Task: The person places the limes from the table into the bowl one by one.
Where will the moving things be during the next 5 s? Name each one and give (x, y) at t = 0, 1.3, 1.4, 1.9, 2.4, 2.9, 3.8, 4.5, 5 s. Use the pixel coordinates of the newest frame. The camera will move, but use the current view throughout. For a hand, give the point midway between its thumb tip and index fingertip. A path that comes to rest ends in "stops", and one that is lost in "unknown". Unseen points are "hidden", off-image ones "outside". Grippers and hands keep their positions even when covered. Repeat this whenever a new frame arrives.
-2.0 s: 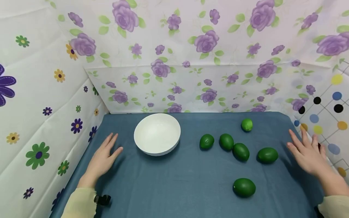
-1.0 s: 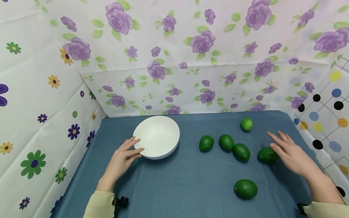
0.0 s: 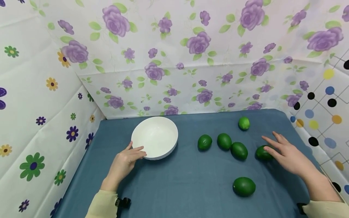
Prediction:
white bowl: (155, 138) (163, 144) stops
left hand: (142, 154) (150, 160) stops
right hand: (258, 141) (254, 145) (254, 145) (256, 151) stops

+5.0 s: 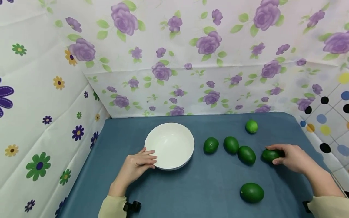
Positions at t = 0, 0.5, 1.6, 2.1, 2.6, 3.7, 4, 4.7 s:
dark green lime: (272, 156) (272, 156) (271, 155) (272, 156) (273, 155) (269, 148) (259, 143) (235, 139)
right hand: (263, 154) (264, 154) (263, 153) (267, 154) (266, 151) (261, 143) (252, 139) (228, 135)

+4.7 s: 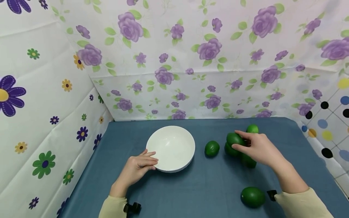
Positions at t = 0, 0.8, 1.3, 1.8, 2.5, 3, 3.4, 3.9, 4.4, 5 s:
dark green lime: (236, 141) (189, 145) (175, 151) (168, 152) (167, 153) (167, 153) (164, 153) stops
right hand: (229, 137) (184, 141) (169, 147) (163, 151) (162, 151) (161, 150) (159, 149) (158, 149) (157, 149) (161, 150)

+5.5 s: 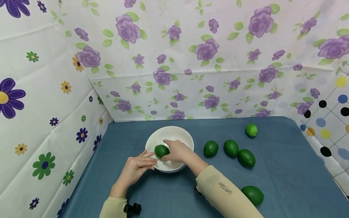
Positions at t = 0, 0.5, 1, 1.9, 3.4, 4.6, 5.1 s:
right hand: (161, 148) (163, 145) (168, 142) (178, 143) (229, 158) (246, 182) (245, 188)

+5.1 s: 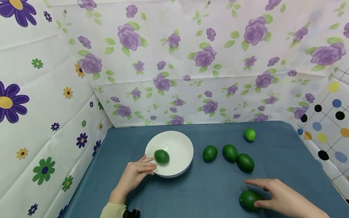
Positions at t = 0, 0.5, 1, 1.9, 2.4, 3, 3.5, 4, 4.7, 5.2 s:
dark green lime: (251, 200) (251, 200) (251, 200) (251, 201) (250, 200) (250, 199) (250, 199) (248, 197) (236, 188) (228, 183)
right hand: (244, 192) (243, 194) (242, 197) (242, 201) (241, 199) (241, 198) (241, 196) (239, 194) (226, 185) (220, 180)

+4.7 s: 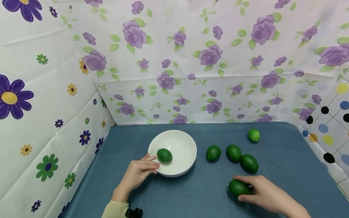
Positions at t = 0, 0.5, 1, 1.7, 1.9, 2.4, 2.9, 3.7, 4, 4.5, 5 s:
dark green lime: (240, 189) (233, 184) (227, 180) (209, 169) (203, 166) (197, 164) (190, 160) (182, 154) (179, 152) (177, 149) (173, 148)
right hand: (230, 186) (223, 181) (218, 177) (202, 168) (196, 166) (190, 162) (183, 158) (176, 152) (173, 150) (172, 148) (171, 146)

